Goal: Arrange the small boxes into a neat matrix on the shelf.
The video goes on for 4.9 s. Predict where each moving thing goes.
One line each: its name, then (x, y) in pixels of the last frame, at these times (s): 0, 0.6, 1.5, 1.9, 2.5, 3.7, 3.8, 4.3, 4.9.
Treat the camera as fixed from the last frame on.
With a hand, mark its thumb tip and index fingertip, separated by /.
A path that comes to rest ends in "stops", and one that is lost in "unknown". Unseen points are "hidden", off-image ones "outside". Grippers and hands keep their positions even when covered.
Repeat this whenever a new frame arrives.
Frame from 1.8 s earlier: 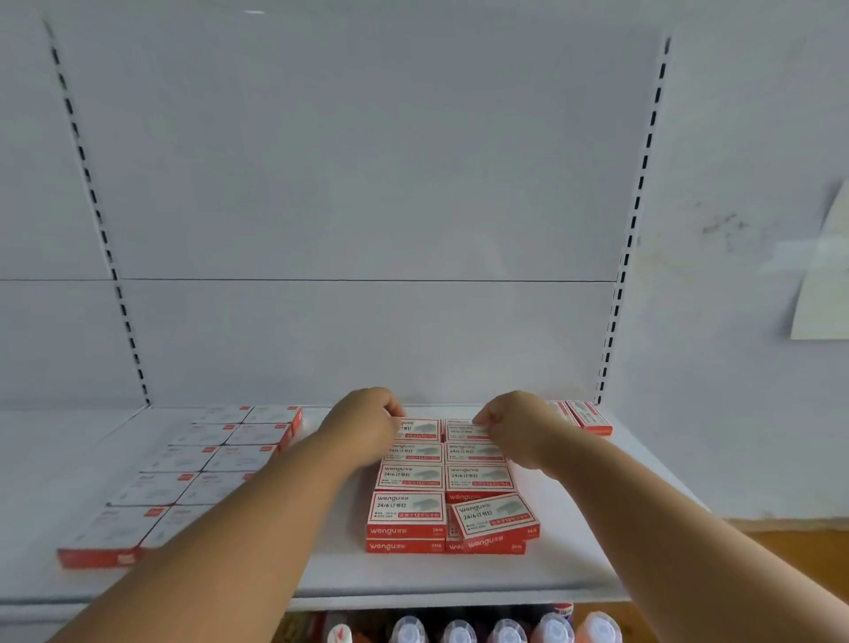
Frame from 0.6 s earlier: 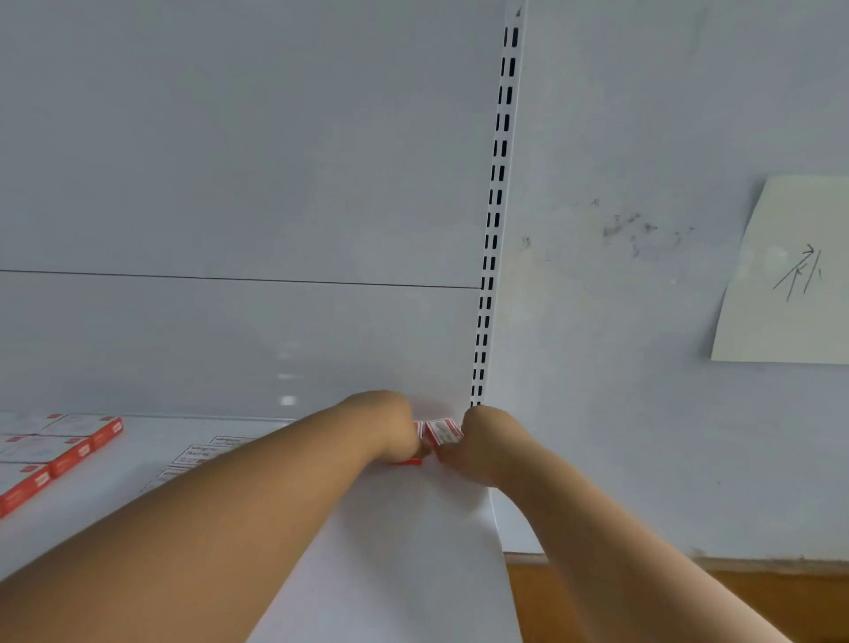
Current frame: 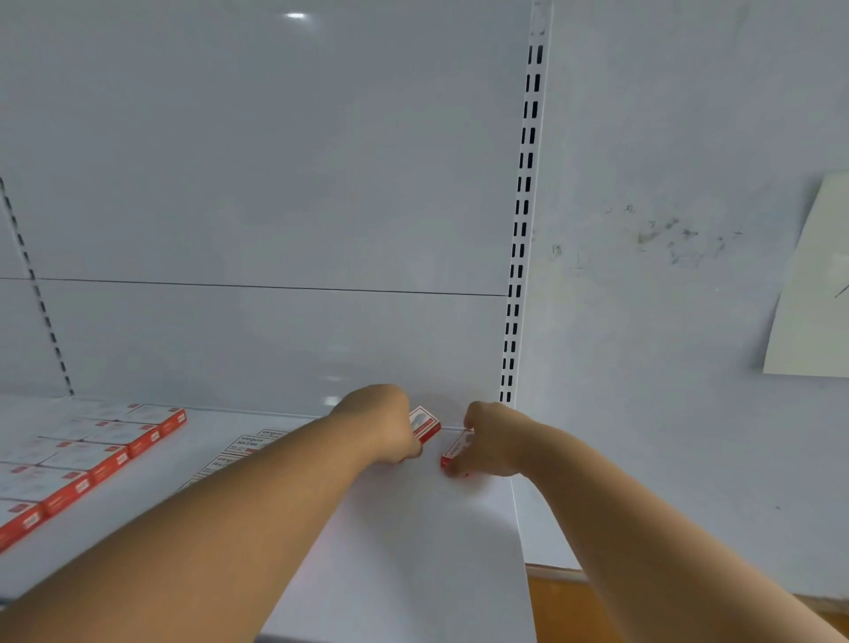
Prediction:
small red and white staple box: (421, 426) (326, 392) (279, 428) (276, 427) (258, 429) stops
small red and white staple box: (458, 452) (378, 403) (314, 430) (316, 430) stops
left hand: (406, 447)/(396, 435) (313, 413)/(328, 381) (272, 405)/(294, 415) (268, 388)/(292, 404) (238, 409)/(265, 410) (152, 555)/(177, 505) (151, 554)/(177, 504) (148, 565)/(140, 517) (149, 554)/(145, 535)
right hand: (446, 470)/(469, 440) (377, 387)/(387, 415) (328, 412)/(317, 418) (334, 405)/(317, 413) (302, 413)/(296, 422) (224, 571)/(251, 538) (222, 572)/(256, 534) (228, 562)/(263, 527) (237, 563)/(287, 571)

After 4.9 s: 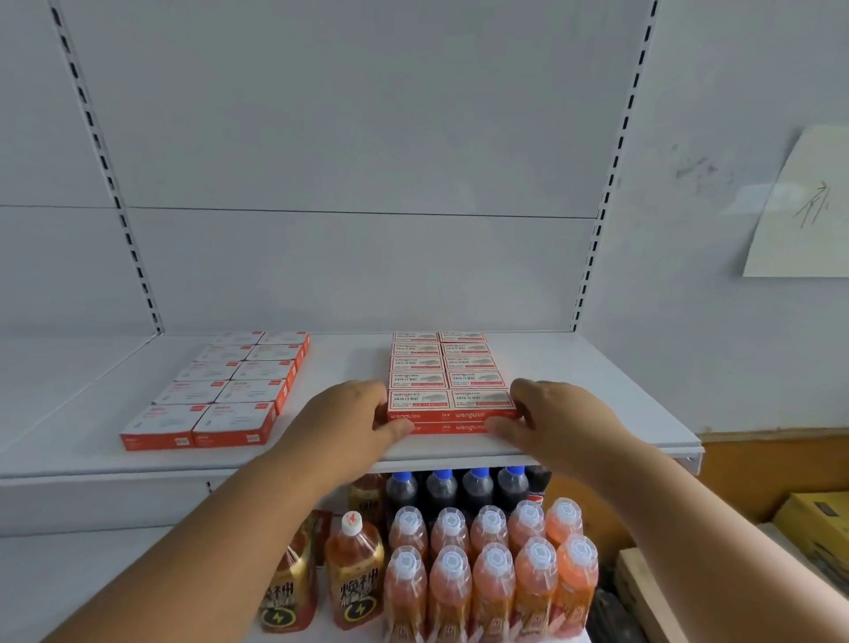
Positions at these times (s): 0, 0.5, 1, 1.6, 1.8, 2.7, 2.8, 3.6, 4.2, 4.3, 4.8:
left hand: (418, 416)/(404, 406) (417, 420)/(411, 397) (399, 361)/(383, 393) (400, 355)/(387, 380) (406, 355)/(395, 378) (400, 340)/(386, 366) (400, 340)/(387, 367) (403, 327)/(390, 353) (395, 326)/(381, 352) stops
right hand: (485, 413)/(518, 415) (487, 415)/(523, 423) (490, 355)/(514, 404) (486, 356)/(506, 394) (482, 349)/(501, 385) (478, 339)/(493, 365) (479, 341)/(489, 361) (474, 325)/(487, 352) (475, 323)/(489, 352) (472, 326)/(488, 353) (475, 330)/(493, 362)

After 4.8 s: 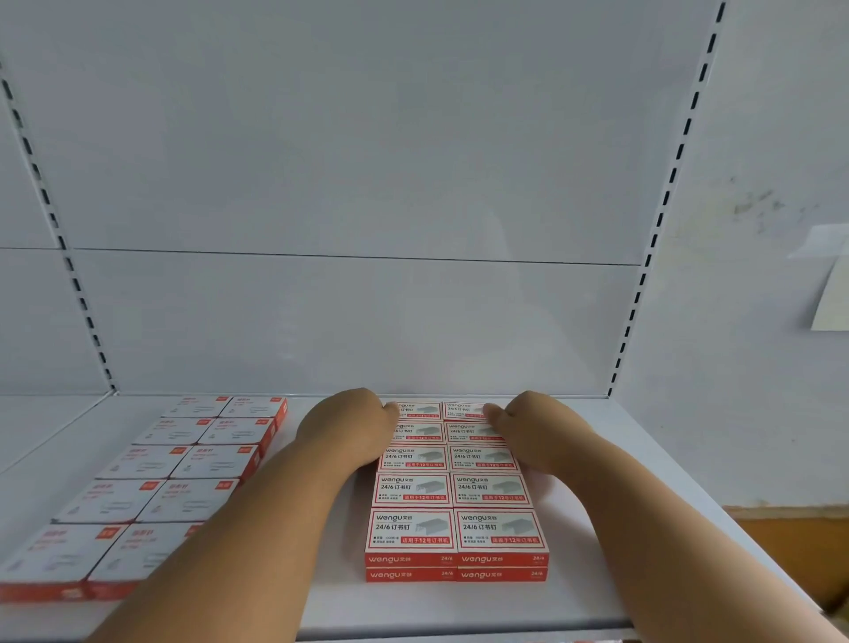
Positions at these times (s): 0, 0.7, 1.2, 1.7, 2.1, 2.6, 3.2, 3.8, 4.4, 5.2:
left hand: (393, 397)/(373, 434) (415, 394)/(435, 393) (426, 398)/(435, 391) (440, 403)/(442, 395) (443, 402)/(446, 396) (403, 364)/(419, 360) (394, 367)/(416, 370) (395, 369)/(414, 393) (394, 364)/(422, 381) (401, 398)/(407, 395)
right hand: (489, 403)/(511, 444) (463, 403)/(458, 396) (451, 405)/(450, 403) (453, 405)/(455, 403) (444, 405)/(448, 406) (529, 340)/(472, 358) (530, 347)/(475, 368) (522, 349)/(488, 366) (519, 349)/(482, 367) (478, 399)/(477, 416)

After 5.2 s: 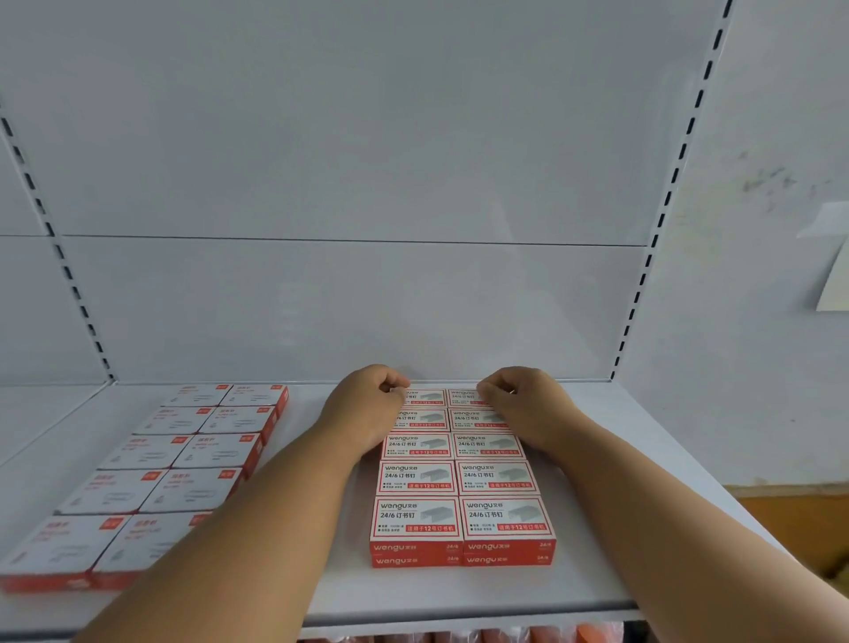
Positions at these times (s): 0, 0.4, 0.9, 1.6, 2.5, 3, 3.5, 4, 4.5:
left hand: (403, 385)/(409, 382) (396, 397)/(372, 422) (400, 409)/(380, 439) (400, 409)/(384, 434) (408, 441)/(380, 493) (409, 458)/(378, 501) (409, 471)/(375, 495) (435, 545)/(409, 492) (417, 544)/(369, 548)
right hand: (481, 384)/(480, 402) (502, 405)/(520, 426) (499, 406)/(522, 446) (496, 409)/(517, 440) (498, 436)/(527, 470) (504, 452)/(535, 487) (509, 462)/(544, 488) (491, 553)/(506, 499) (506, 543)/(563, 535)

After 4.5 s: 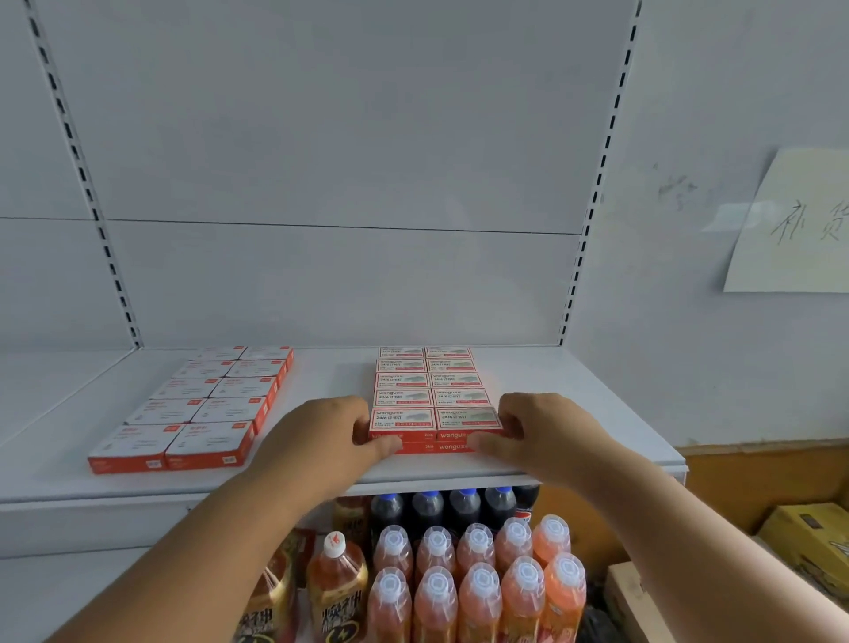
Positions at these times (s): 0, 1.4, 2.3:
left hand: (404, 433)/(370, 434) (384, 353)/(379, 377) (385, 346)/(374, 369)
right hand: (468, 435)/(509, 433) (466, 347)/(482, 384) (458, 344)/(475, 366)

